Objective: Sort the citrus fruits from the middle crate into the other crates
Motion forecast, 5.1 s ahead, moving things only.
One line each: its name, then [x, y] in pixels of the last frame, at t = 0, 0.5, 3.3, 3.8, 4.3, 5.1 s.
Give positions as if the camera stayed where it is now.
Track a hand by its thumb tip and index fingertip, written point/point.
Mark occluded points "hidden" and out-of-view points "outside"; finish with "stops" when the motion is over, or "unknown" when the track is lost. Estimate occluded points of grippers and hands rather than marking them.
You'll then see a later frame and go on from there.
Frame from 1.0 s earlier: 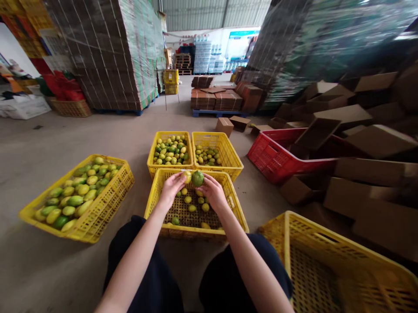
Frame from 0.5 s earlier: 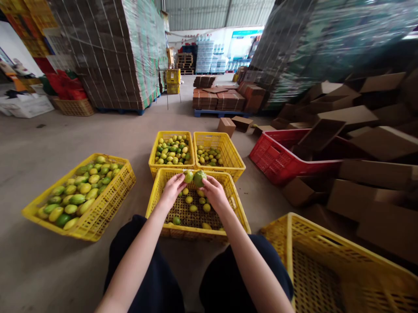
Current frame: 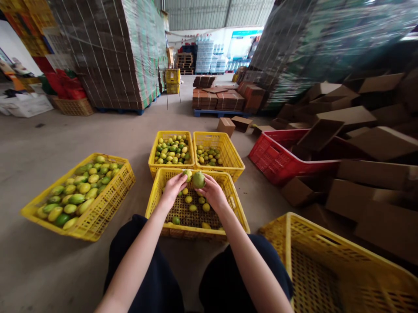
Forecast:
green citrus fruit: [199, 180] [205, 185] [219, 142] hidden hidden hidden
left hand: [186, 176]/[187, 173] [178, 172]/[189, 177] [171, 203]/[167, 203] [170, 207]/[167, 203] [169, 207]/[166, 205] [166, 206]/[163, 205]
right hand: [204, 179]/[202, 175] [207, 177]/[199, 178] [224, 151]/[221, 152] unknown

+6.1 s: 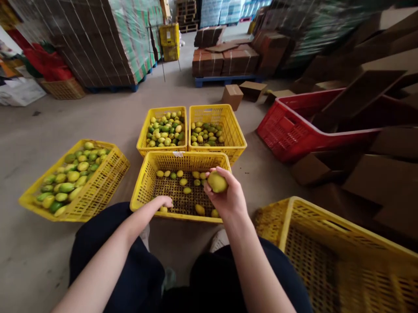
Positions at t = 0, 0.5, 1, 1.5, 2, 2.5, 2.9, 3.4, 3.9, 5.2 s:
greenish-yellow lemon: [217, 182] [245, 168] [237, 164] [191, 170] [173, 168] [175, 162] [174, 161] [178, 163] [177, 165] [179, 160]
deep yellow lemon: [200, 210] [200, 210] [195, 190] [174, 168] [164, 161] [168, 164] [166, 161] [169, 163] [168, 164] [172, 156]
right hand: [216, 167]/[215, 170] [250, 157]/[244, 159] [250, 149]/[233, 152] [186, 177]/[187, 160] [169, 171]/[174, 162] [167, 170]/[181, 155] [167, 172]/[176, 152] [180, 155]/[179, 155] [175, 159]/[184, 159] [185, 154]/[182, 154]

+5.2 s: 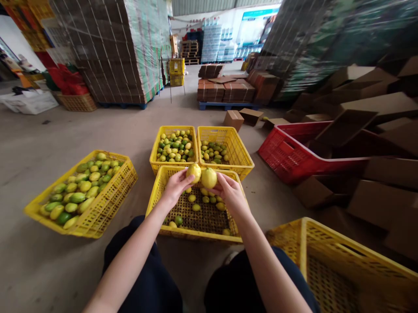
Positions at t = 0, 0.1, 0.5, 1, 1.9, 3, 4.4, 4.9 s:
deep yellow lemon: [194, 173] [193, 173] [193, 171] [192, 168] [196, 172] [197, 177] [200, 180] [207, 177]
left hand: [195, 175]/[194, 169] [196, 177]/[196, 171] [189, 171]/[189, 170] [186, 169]/[187, 166] [191, 171]/[190, 170] [201, 187]/[196, 171] [198, 179]/[201, 174] [208, 187]/[203, 171]
right hand: [217, 172]/[210, 172] [213, 175]/[207, 173] [214, 177]/[212, 171] [216, 176]/[214, 170] [216, 177]/[209, 174] [210, 184]/[216, 169] [204, 177]/[203, 174] [209, 176]/[202, 174]

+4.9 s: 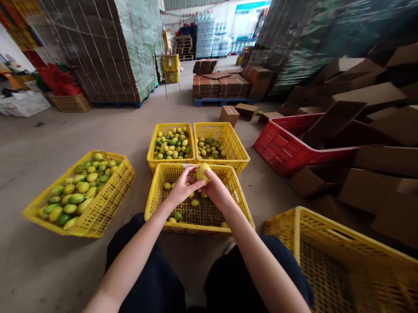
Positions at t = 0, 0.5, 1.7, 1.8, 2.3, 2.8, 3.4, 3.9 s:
greenish-yellow lemon: hidden [194, 180] [187, 172] [188, 173] [180, 179] [179, 174] [179, 173] [180, 167]
deep yellow lemon: [203, 172] [207, 177] [204, 174] [204, 175] [214, 181] [207, 177] [205, 175] [202, 171]
left hand: [204, 182]/[200, 167] [202, 190]/[197, 173] [190, 177]/[192, 160] [186, 171]/[193, 161] [178, 166]/[188, 171] [174, 166]/[177, 158] [175, 165]/[177, 159] [173, 163]/[179, 158]
right hand: [205, 170]/[198, 169] [216, 170]/[195, 174] [206, 175]/[204, 167] [206, 175]/[205, 170] [217, 169]/[203, 170] [213, 170]/[208, 162] [208, 168]/[206, 161] [207, 163]/[203, 161]

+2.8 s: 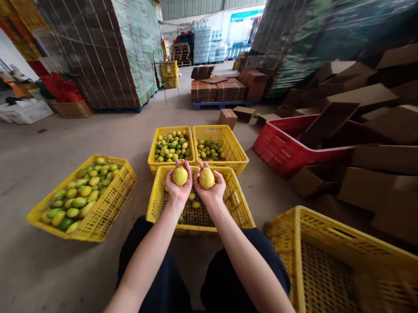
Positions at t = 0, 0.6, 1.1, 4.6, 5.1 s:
left hand: [174, 168]/[177, 160] [175, 167]/[177, 161] [173, 165]/[179, 160] [190, 217]/[185, 224] [189, 218]/[187, 222]
right hand: [212, 171]/[207, 163] [207, 169]/[205, 163] [206, 165]/[202, 163] [221, 187]/[224, 194] [220, 206]/[218, 202]

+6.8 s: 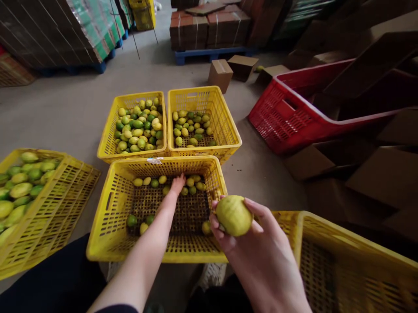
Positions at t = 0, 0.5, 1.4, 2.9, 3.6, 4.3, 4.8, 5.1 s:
round yellow-green lemon: [234, 215] [200, 230] [119, 253] [138, 286] [138, 267] [139, 312] outside outside
large yellow lemon: [172, 178] [155, 176] [88, 235] [103, 268] [115, 234] [76, 288] outside outside
left hand: [183, 182]/[186, 179] [158, 188]/[154, 177] [68, 287]/[100, 219] outside/[102, 239] [83, 232]/[110, 219] [48, 258]/[77, 280] outside outside
right hand: [246, 196]/[231, 197] [207, 212]/[197, 216] [124, 229]/[112, 243] outside/[147, 247] [129, 283]/[142, 243] [138, 267]/[129, 281] outside outside

